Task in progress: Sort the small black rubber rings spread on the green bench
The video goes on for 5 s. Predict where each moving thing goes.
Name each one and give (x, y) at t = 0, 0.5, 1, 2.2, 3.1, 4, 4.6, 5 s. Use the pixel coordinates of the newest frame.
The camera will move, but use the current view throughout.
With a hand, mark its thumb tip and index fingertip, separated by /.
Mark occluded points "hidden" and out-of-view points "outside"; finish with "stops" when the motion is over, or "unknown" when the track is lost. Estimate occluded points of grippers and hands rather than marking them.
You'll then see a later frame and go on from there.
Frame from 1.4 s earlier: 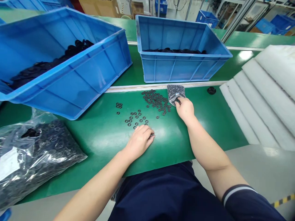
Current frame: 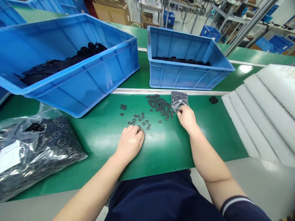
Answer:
small black rubber ring: hidden (154, 137) hidden (153, 137) (153, 137) (153, 137) (156, 133) (163, 121)
small black rubber ring: hidden hidden (146, 133) (149, 128) (147, 129) (159, 119) hidden hidden
left hand: (143, 133)/(142, 134) (152, 138)/(154, 136) (150, 135)/(150, 132) (148, 131)/(147, 130) (147, 130)/(147, 130) (149, 130)/(150, 132) (156, 133)/(156, 132) (162, 121)/(163, 119)
right hand: (179, 112)/(177, 112) (180, 112)/(178, 111) (149, 133)/(148, 135) (152, 127)/(150, 126) (152, 131)/(148, 126) (159, 121)/(158, 122) (175, 108)/(179, 106) (177, 107)/(178, 106)

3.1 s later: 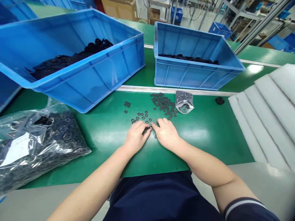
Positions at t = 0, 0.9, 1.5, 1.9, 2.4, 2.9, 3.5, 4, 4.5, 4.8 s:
small black rubber ring: (156, 136) (156, 136) (159, 132) (167, 120) hidden hidden hidden hidden hidden hidden
small black rubber ring: (151, 127) (163, 118) hidden hidden hidden hidden hidden hidden hidden hidden
left hand: (150, 128)/(150, 128) (152, 129)/(153, 131) (159, 132)/(159, 131) (165, 121)/(167, 119) (167, 128)/(167, 122) (164, 121)/(160, 112) (166, 124)/(164, 113) (161, 124)/(161, 113) (135, 113)/(131, 99) (135, 113)/(132, 101)
right hand: (155, 130)/(151, 124) (163, 120)/(161, 121) (180, 107)/(183, 105) (181, 106)/(182, 106) (182, 109)/(182, 109) (183, 108)/(184, 106) (182, 109)/(183, 106) (184, 107)/(187, 100) (185, 105)/(186, 103) (186, 106)/(185, 105)

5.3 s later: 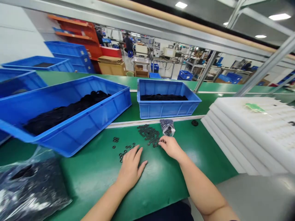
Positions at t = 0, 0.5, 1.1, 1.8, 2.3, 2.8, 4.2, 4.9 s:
left hand: (145, 160)/(144, 149) (131, 154)/(131, 149) (146, 161)/(143, 157) (145, 155)/(144, 157) (120, 150)/(130, 148) (109, 152)/(127, 149) (136, 166)/(135, 164) (130, 158)/(129, 158)
right hand: (159, 143)/(158, 143) (148, 159)/(147, 155) (151, 158)/(149, 154) (155, 154)/(152, 155) (154, 153)/(149, 155) (155, 151)/(151, 150) (144, 156)/(143, 156) (144, 164)/(142, 156)

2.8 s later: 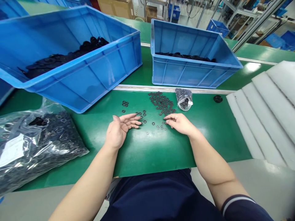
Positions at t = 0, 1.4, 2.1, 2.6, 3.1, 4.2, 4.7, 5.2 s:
left hand: (117, 114)/(137, 115) (146, 133)/(145, 130) (140, 124)/(139, 125) (143, 123)/(142, 124) (144, 126)/(143, 126) (146, 125)/(148, 122) (149, 126)/(151, 122) (159, 134)/(158, 133)
right hand: (166, 122)/(163, 121) (154, 125)/(154, 125) (154, 132)/(152, 124) (154, 131)/(153, 124) (157, 124)/(157, 121) (153, 130)/(153, 131) (161, 124)/(159, 124) (158, 124)/(157, 123)

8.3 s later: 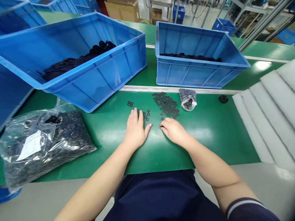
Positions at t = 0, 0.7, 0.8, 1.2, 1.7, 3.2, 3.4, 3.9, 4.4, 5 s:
small black rubber ring: hidden hidden (155, 124) (158, 125) (158, 125) (155, 126) (155, 126) (165, 116) hidden hidden
left hand: (151, 124)/(143, 111) (150, 126)/(152, 122) (152, 127)/(154, 124) (155, 127)/(155, 125) (159, 132)/(158, 132) (152, 126)/(153, 127) (153, 126)/(153, 127) (153, 131)/(154, 129) (148, 126)/(153, 122) (156, 115)/(159, 109)
right hand: (162, 128)/(160, 128) (170, 124)/(169, 124) (171, 126)/(170, 126) (166, 125)/(165, 126) (166, 129)/(165, 130) (158, 127)/(158, 128) (160, 130)/(157, 127) (166, 119)/(165, 121) (192, 106)/(190, 103) (184, 105)/(186, 102)

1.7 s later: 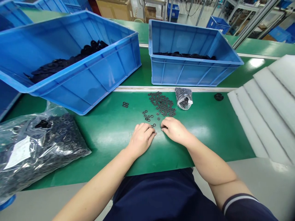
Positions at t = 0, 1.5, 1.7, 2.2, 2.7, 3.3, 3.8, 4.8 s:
small black rubber ring: (154, 125) (152, 126) (151, 126) (161, 116) hidden hidden hidden hidden
left hand: (155, 132)/(154, 132) (148, 126)/(149, 127) (149, 126)/(149, 127) (150, 131)/(151, 129) (144, 127)/(149, 122) (152, 115)/(155, 109) (147, 114)/(148, 113) (135, 117)/(136, 112)
right hand: (163, 128)/(162, 130) (155, 127)/(154, 128) (157, 130)/(154, 127) (163, 118)/(162, 120) (188, 104)/(187, 102) (181, 103)/(183, 101) (183, 104)/(184, 103) (184, 104)/(184, 105)

